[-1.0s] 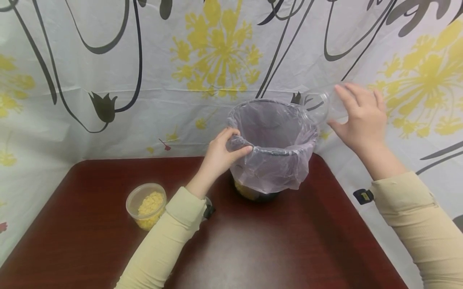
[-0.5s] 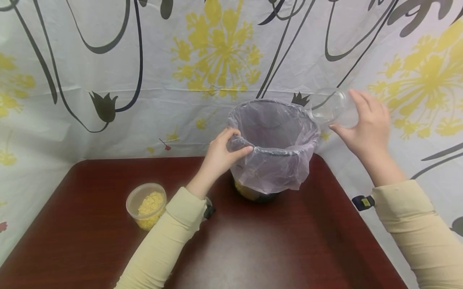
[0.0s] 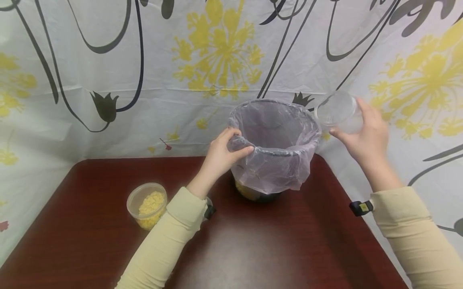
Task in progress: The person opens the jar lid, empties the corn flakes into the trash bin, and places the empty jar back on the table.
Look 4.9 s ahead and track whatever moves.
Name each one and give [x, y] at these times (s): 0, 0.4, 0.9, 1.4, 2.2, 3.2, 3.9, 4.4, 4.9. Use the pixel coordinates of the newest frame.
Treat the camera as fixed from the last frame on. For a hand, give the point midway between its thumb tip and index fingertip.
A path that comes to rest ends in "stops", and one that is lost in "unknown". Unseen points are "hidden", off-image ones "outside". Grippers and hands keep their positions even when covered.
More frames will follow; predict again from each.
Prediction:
empty clear plastic jar: [339, 112] [339, 118] [336, 130] [334, 141] [328, 155] [321, 170] [317, 177] stops
right hand: [348, 114] [346, 118] [342, 132] [341, 143] [336, 157] [326, 173] [325, 181] [324, 186] [325, 186]

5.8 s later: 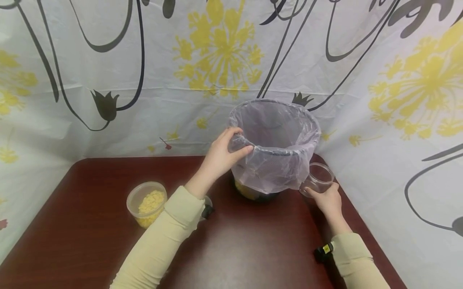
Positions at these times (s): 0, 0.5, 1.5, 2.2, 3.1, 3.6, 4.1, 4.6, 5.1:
left hand: [251, 139] [249, 135] [226, 145] [201, 164] [169, 184] [161, 191] stops
right hand: [323, 185] [325, 185] [326, 191] [311, 191] [278, 199] [252, 204] [220, 209] [204, 210] [194, 208]

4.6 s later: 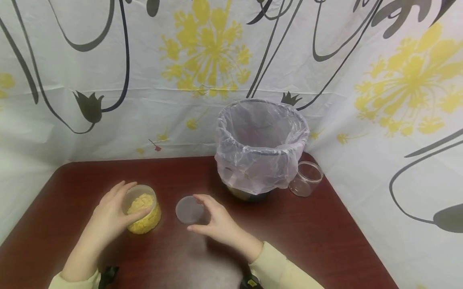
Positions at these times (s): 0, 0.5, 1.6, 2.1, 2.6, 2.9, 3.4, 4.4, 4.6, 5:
clear jar of corn flakes: [143, 213] [143, 213] [143, 213] [143, 213] [143, 213] [142, 213] [143, 213] [150, 212] [153, 212] [160, 215]
translucent round jar lid: [139, 202] [139, 202] [139, 202] [139, 202] [141, 202] [140, 203] [141, 203] [148, 202] [150, 203] [157, 207]
left hand: [147, 197] [148, 197] [152, 199] [151, 198] [154, 203] [154, 203] [154, 203] [162, 201] [166, 201] [173, 205]
right hand: [195, 212] [184, 211] [164, 207] [158, 210] [153, 210] [153, 208] [153, 208] [160, 205] [164, 205] [170, 207]

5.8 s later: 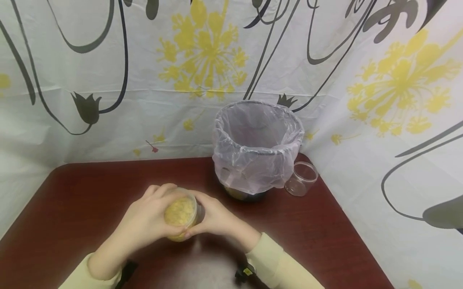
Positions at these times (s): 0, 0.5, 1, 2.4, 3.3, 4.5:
clear jar of corn flakes: [179, 218] [195, 221] [209, 222] [217, 224] stops
translucent round jar lid: [178, 209] [194, 213] [207, 216] [217, 216] stops
left hand: [193, 214] [208, 218] [221, 221] [232, 219] [226, 225] [226, 224]
right hand: [187, 213] [203, 217] [215, 218] [225, 220] stops

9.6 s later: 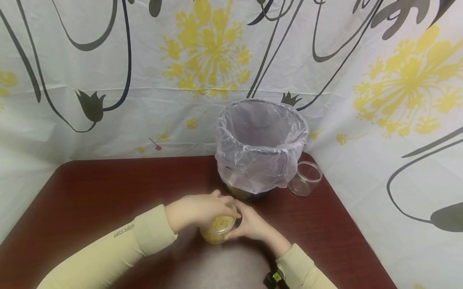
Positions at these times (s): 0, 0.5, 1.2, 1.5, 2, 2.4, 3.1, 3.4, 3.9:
left hand: [230, 228] [230, 223] [234, 221] [234, 219] [230, 216] [230, 224] [234, 226] [234, 223] [235, 221]

